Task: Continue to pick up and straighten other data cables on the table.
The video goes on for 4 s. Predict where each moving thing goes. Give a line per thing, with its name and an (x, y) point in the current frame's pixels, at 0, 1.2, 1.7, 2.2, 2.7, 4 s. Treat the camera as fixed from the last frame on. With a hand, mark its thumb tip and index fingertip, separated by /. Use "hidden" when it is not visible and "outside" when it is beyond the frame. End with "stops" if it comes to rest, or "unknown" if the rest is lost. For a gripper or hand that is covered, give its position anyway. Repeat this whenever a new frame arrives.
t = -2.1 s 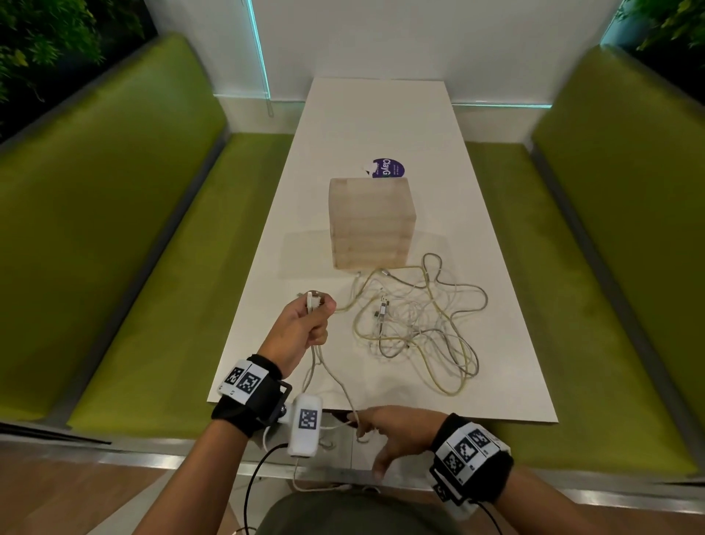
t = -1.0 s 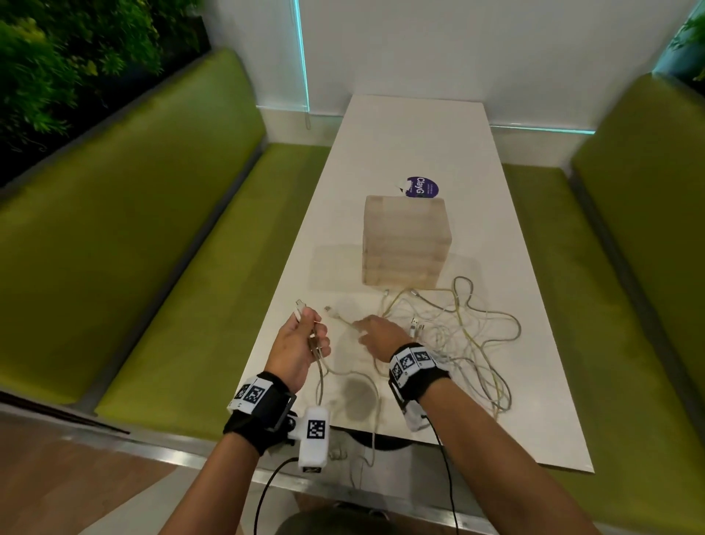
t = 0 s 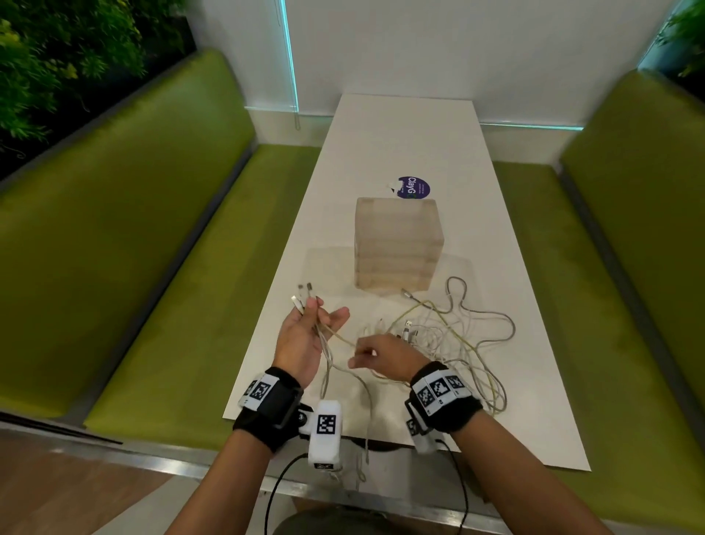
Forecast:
bundle of white data cables: (322, 347) (305, 331) (363, 336) (316, 331) (362, 337) (365, 329)
yellow data cable: (439, 318) (375, 308) (397, 360) (365, 295) (393, 337) (388, 313)
left hand: (312, 299)/(324, 305) (301, 280)/(308, 292) (385, 312)/(387, 328) (325, 289)/(320, 307) (391, 312)/(389, 322) (394, 313)/(390, 304)
right hand: (348, 359)/(360, 364) (415, 316)/(413, 328) (387, 310)/(381, 314) (422, 313)/(420, 321) (388, 309)/(375, 309) (389, 312)/(386, 322)

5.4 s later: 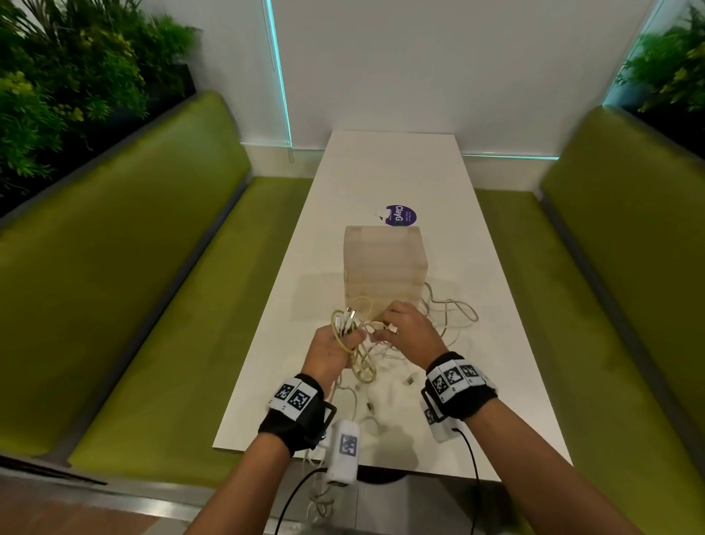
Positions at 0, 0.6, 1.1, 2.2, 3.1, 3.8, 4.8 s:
bundle of white data cables: (342, 353) (331, 358) (349, 388) (330, 393) (325, 374) (343, 359) (352, 359)
yellow data cable: (355, 344) (340, 349) (358, 394) (336, 419) (335, 415) (350, 393) (357, 398)
thin white data cable: (391, 370) (391, 370) (391, 370) (391, 370) (385, 388) (379, 364) (382, 355)
left hand: (367, 333)/(367, 339) (353, 344)/(338, 348) (369, 378)/(366, 380) (368, 366)/(355, 387) (335, 327)/(345, 340) (351, 312)/(362, 321) (360, 317)/(372, 329)
right hand: (373, 333)/(376, 326) (407, 326)/(404, 311) (353, 354)/(353, 339) (371, 377)/(364, 369) (394, 365)/(386, 365) (368, 342)/(371, 323) (379, 315)/(377, 324)

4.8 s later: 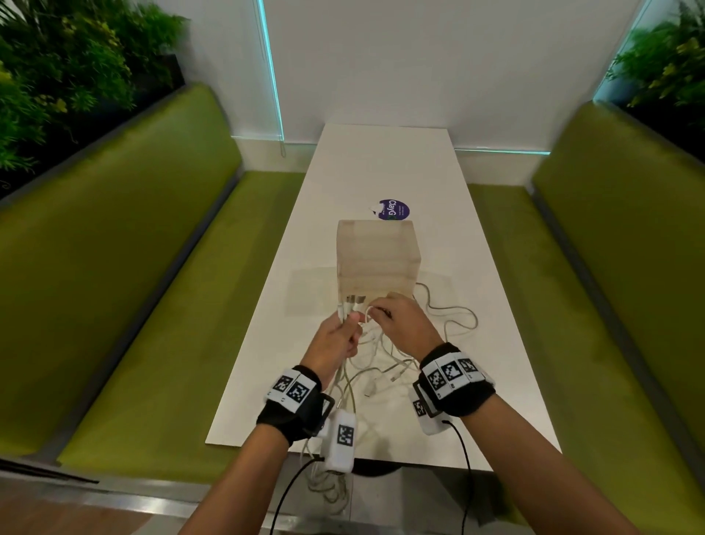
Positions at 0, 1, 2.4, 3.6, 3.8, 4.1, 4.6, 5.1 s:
bundle of white data cables: (345, 353) (329, 352) (340, 364) (330, 358) (350, 357) (349, 357) (317, 343) (288, 344)
yellow data cable: (350, 392) (337, 391) (341, 408) (337, 394) (350, 392) (346, 395) (329, 387) (309, 382)
thin white data cable: (374, 347) (360, 346) (377, 359) (385, 270) (396, 285) (397, 290) (347, 320) (328, 328)
left hand: (353, 311)/(365, 323) (339, 314)/(348, 323) (361, 326)/(353, 333) (345, 317)/(342, 326) (373, 318)/(367, 328) (376, 320)/(368, 323) (324, 303)/(326, 317) (289, 301)/(293, 319)
right hand: (372, 309)/(370, 317) (373, 324)/(358, 319) (377, 335)/(369, 345) (382, 331)/(393, 339) (367, 331)/(377, 341) (362, 335)/(363, 338) (378, 334)/(382, 336) (404, 322)/(395, 314)

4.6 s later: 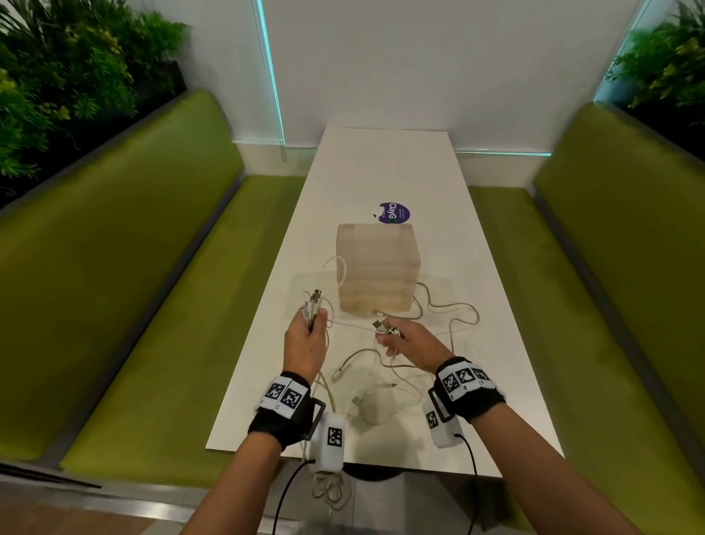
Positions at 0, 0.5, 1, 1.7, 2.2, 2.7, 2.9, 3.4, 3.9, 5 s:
bundle of white data cables: (316, 347) (288, 349) (299, 349) (324, 385) (315, 404) (296, 380) (297, 380) (301, 378) (310, 381) (296, 361)
yellow data cable: (328, 392) (309, 387) (321, 394) (338, 422) (333, 437) (317, 415) (321, 416) (324, 415) (328, 415) (319, 408)
thin white data cable: (347, 324) (328, 333) (327, 331) (352, 369) (362, 408) (345, 465) (350, 457) (332, 466) (335, 468) hidden
grey braided data cable: (465, 317) (465, 317) (465, 317) (465, 317) (465, 317) (465, 317) (465, 317) (465, 317) (461, 324) (409, 364)
left hand: (324, 308)/(325, 322) (288, 306)/(292, 323) (304, 308)/(307, 321) (345, 346)/(347, 362) (348, 364)/(337, 386) (305, 322)/(310, 343) (306, 321)/(308, 344) (309, 322)/(306, 342) (314, 336)/(323, 346) (287, 312)/(297, 315)
right hand: (378, 339)/(382, 341) (404, 326)/(395, 318) (408, 341)/(390, 337) (379, 326)/(367, 324) (345, 378)/(358, 342) (336, 450)/(343, 465) (353, 464)/(349, 468) (386, 385)/(380, 378) (384, 366)/(372, 359) (384, 349)/(384, 367)

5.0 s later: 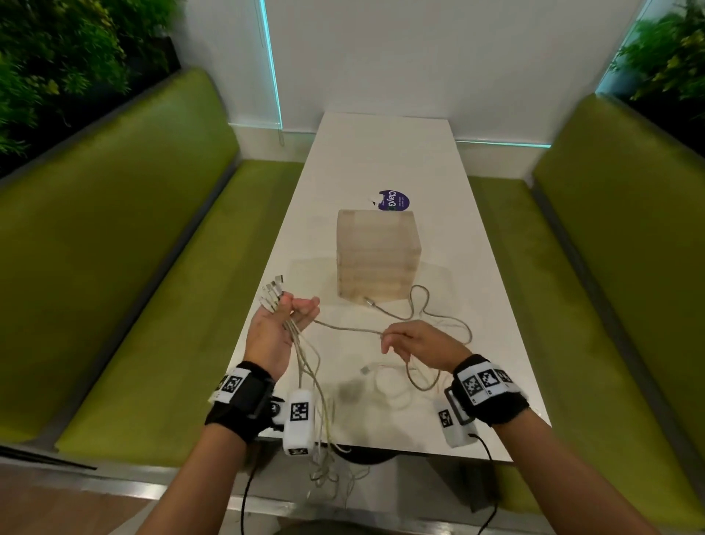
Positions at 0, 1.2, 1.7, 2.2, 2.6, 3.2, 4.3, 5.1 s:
bundle of white data cables: (296, 345) (340, 348) (317, 350) (300, 346) (330, 353) (297, 347) (302, 336) (305, 337)
grey braided data cable: (413, 347) (413, 327) (370, 337) (335, 307) (351, 320) (325, 302) (325, 306) (332, 303)
left hand: (287, 296)/(298, 299) (338, 306)/(347, 306) (320, 309)/(325, 314) (290, 299)/(293, 301) (333, 308)/(347, 311) (289, 299)/(295, 300) (295, 291)/(301, 286) (300, 291)/(306, 288)
right hand: (384, 335)/(384, 353) (360, 343)/(362, 354) (397, 318)/(394, 330) (387, 326)/(387, 334) (371, 317)/(365, 329) (396, 326)/(391, 337) (391, 317)/(391, 324) (420, 314)/(415, 317)

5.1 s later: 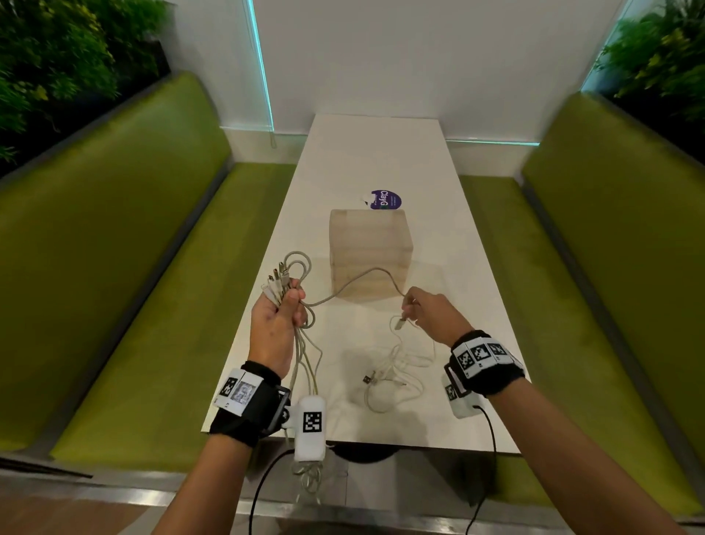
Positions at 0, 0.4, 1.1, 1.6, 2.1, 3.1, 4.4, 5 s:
bundle of white data cables: (300, 334) (305, 340) (318, 390) (324, 401) (303, 383) (335, 359) (280, 340) (252, 338)
yellow data cable: hidden hidden hidden hidden hidden hidden (312, 388) (282, 382)
grey braided data cable: (325, 300) (331, 301) (342, 374) (359, 390) (344, 413) (361, 391) (317, 371) (286, 365)
thin white USB cable: (398, 370) (394, 377) (404, 355) (404, 355) (404, 355) (379, 372) (363, 311) (368, 319)
left hand: (294, 289)/(299, 285) (304, 297)/(311, 293) (328, 344)/(339, 344) (338, 364)/(347, 372) (307, 338)/(318, 345) (341, 323)/(349, 320) (257, 293)/(264, 290) (218, 292)/(221, 284)
right hand: (413, 309)/(407, 313) (406, 318)/(401, 324) (396, 392)/(380, 390) (368, 367)/(362, 370) (372, 450)/(367, 447) (375, 326)/(376, 328) (393, 308)/(392, 314) (432, 326)/(433, 331)

